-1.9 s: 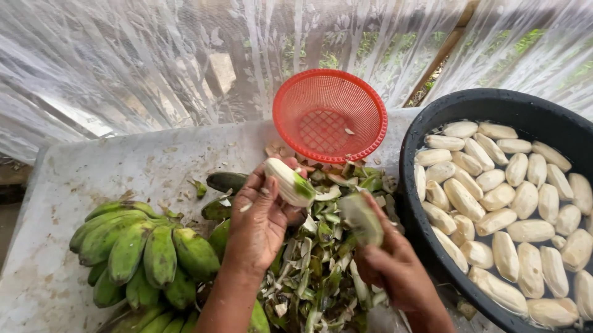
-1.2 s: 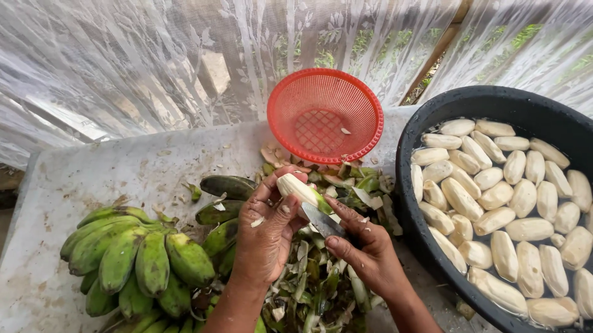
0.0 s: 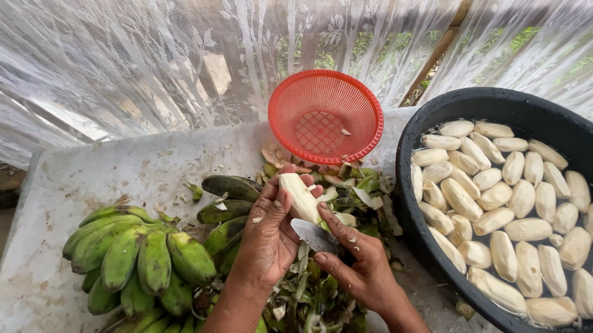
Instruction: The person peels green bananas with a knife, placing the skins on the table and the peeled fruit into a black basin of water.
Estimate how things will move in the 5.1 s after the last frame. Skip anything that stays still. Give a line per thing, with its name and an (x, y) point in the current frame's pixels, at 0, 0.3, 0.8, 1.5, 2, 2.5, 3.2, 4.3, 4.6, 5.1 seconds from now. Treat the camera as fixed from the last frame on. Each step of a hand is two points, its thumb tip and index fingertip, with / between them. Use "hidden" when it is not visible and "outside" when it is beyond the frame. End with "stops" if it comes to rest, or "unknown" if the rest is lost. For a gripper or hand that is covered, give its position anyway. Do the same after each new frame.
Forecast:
kitchen knife: (321, 240) (350, 249) (335, 226) (315, 225) (310, 218) (319, 206) (317, 216) (330, 192) (308, 231) (313, 220)
pale peeled banana: (301, 198) (305, 205) (295, 206) (287, 208) (289, 209) (290, 209) (291, 211) (299, 207) stops
left hand: (281, 191)/(293, 168) (282, 191)/(301, 172) (276, 187)/(300, 172) (265, 184)/(291, 174) (273, 185)/(296, 175) (275, 187)/(295, 176) (276, 189)/(294, 179) (279, 190)/(297, 175) stops
right hand: (316, 258)/(323, 208) (348, 234)/(333, 199) (347, 231)/(337, 224) (323, 232)/(330, 223) (315, 230)/(322, 215) (322, 217)/(332, 204) (325, 226)/(332, 215) (336, 206)/(341, 198) (310, 242)/(315, 231) (320, 225)/(325, 218)

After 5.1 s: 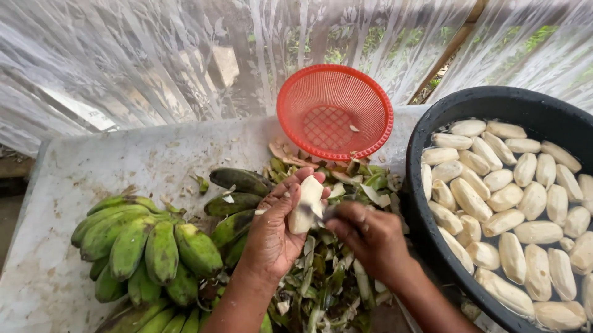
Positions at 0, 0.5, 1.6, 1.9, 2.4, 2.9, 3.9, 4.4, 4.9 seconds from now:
kitchen knife: (321, 215) (358, 216) (327, 203) (316, 234) (317, 229) (318, 236) (328, 219) (308, 247) (305, 244)
left hand: (292, 186)/(307, 170) (296, 187)/(314, 164) (295, 188)/(308, 170) (285, 185)/(306, 168) (289, 185)/(304, 170) (290, 185)/(304, 167) (291, 186)/(305, 183) (292, 189)/(307, 180) (300, 195)/(306, 175)
right hand: (328, 220)/(333, 213) (357, 217)/(354, 197) (335, 218)/(333, 212) (327, 247)/(323, 238) (329, 243)/(325, 221) (333, 251)/(324, 231) (336, 232)/(333, 224) (322, 258)/(318, 245) (317, 255)/(315, 247)

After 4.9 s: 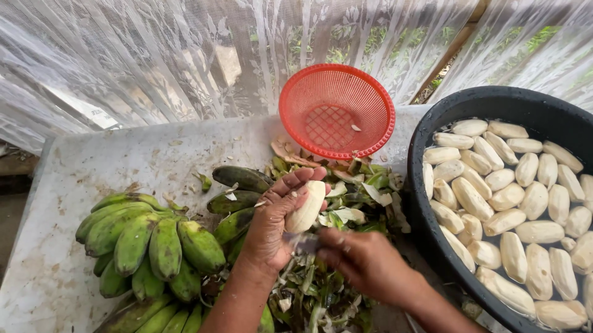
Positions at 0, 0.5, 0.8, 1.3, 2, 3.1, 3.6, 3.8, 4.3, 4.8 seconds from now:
kitchen knife: (308, 242) (305, 245) (335, 204) (309, 238) (370, 220) (545, 233) (467, 214) (349, 192) (228, 165) (307, 146)
pale peeled banana: (306, 206) (308, 206) (305, 209) (301, 203) (343, 224) (507, 207) (450, 205) stops
dark green banana bunch: (238, 205) (238, 205) (238, 205) (238, 205) (238, 205) (238, 205) (254, 208) (258, 219) (259, 233) (255, 230)
left hand: (304, 193)/(309, 173) (299, 190)/(306, 172) (291, 183)/(309, 172) (292, 186)/(280, 151) (334, 205)/(330, 172) (304, 192)/(305, 182) (259, 180)/(230, 161) (257, 196)/(241, 179) (265, 224)/(247, 203) (262, 209)/(253, 185)
right hand: (320, 253)/(318, 245) (320, 258)/(319, 242) (344, 220)/(341, 207) (320, 250)/(320, 239) (345, 230)/(356, 198) (505, 218)/(505, 200) (466, 215)/(453, 163) (328, 216)/(328, 183) (242, 190)/(235, 159) (295, 161)/(299, 155)

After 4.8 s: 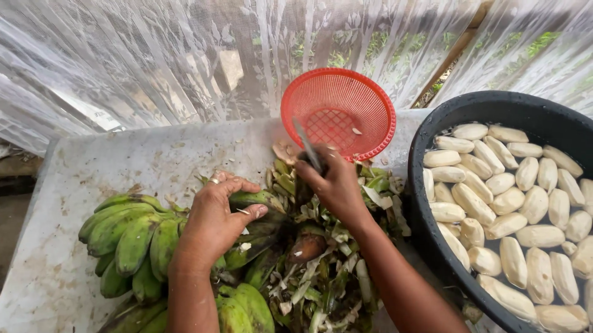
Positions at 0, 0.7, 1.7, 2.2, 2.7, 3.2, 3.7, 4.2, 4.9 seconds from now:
kitchen knife: (310, 151) (407, 246) (364, 226) (347, 232) (352, 214) (370, 219) (389, 235) (370, 229) (350, 217)
single stubby banana: (313, 159) (354, 228) (331, 209) (338, 209) (337, 212) (334, 217) (291, 186) (322, 193) (323, 194)
dark green banana bunch: (259, 233) (261, 209) stops
left hand: (265, 212)/(257, 189) (308, 222)/(299, 232) (336, 230)/(326, 194) (343, 233)/(336, 195) (338, 237)/(331, 191) (343, 233)/(341, 204) (291, 184)/(294, 168) (322, 196)/(323, 182) (322, 199)/(317, 184)
right hand: (298, 165)/(302, 159) (375, 249)/(384, 228) (359, 246)/(359, 201) (352, 248)/(347, 202) (358, 234)/(346, 195) (377, 208)/(367, 214) (409, 205)/(352, 203) (390, 217)/(353, 211) (349, 234)/(352, 191)

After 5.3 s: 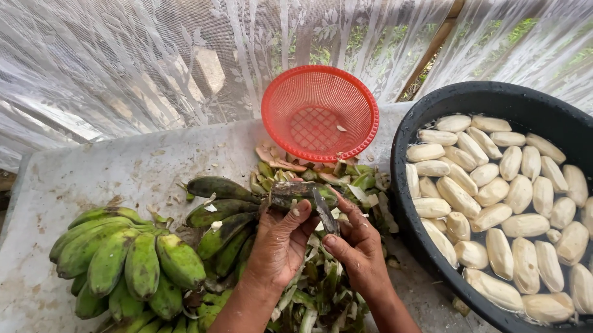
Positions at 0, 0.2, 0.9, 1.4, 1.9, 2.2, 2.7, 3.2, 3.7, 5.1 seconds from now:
kitchen knife: (328, 217) (339, 221) (354, 234) (321, 251) (319, 237) (331, 247) (335, 238) (337, 244) (350, 240) (312, 244)
single stubby banana: (302, 197) (306, 197) (300, 203) (308, 209) (307, 209) (307, 213) (313, 211) (313, 212) (312, 215) (296, 201)
left hand: (303, 207)/(295, 187) (315, 215)/(302, 186) (283, 191)/(305, 184) (287, 196)/(303, 190) (283, 202)/(288, 188) (287, 206)/(289, 186) (303, 209)/(297, 183) (313, 214)/(302, 184) (300, 215)/(304, 192) (272, 188)/(297, 180)
right hand: (327, 239)/(336, 198) (339, 232)/(338, 196) (358, 237)/(364, 185) (329, 269)/(323, 214) (321, 257)/(320, 219) (339, 253)/(324, 221) (339, 254)/(332, 212) (344, 235)/(331, 225) (362, 230)/(339, 219) (313, 264)/(319, 210)

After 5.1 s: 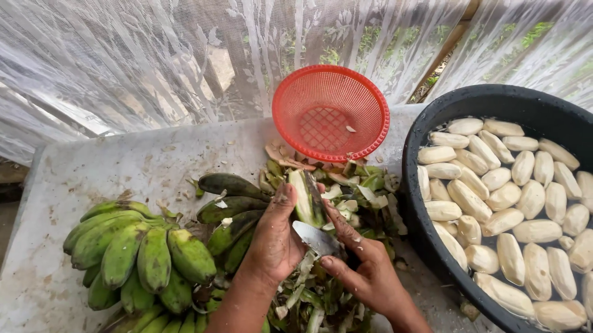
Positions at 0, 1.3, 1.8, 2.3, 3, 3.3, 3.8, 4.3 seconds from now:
kitchen knife: (322, 241) (331, 223) (346, 233) (361, 232) (323, 238) (320, 235) (352, 233) (338, 226)
single stubby banana: (307, 198) (317, 198) (325, 204) (320, 210) (300, 194) (304, 197) (310, 203) (311, 207)
left hand: (284, 185)/(307, 178) (303, 196)/(312, 172) (329, 212)/(321, 180) (301, 196)/(314, 176) (278, 182)/(300, 172) (283, 188)/(304, 180) (289, 187)/(310, 177) (290, 194)/(311, 184)
right hand: (322, 262)/(329, 208) (341, 244)/(341, 198) (348, 226)/(340, 207) (370, 225)/(352, 213) (326, 259)/(335, 204) (325, 255)/(325, 213) (363, 228)/(345, 213) (335, 242)/(337, 197)

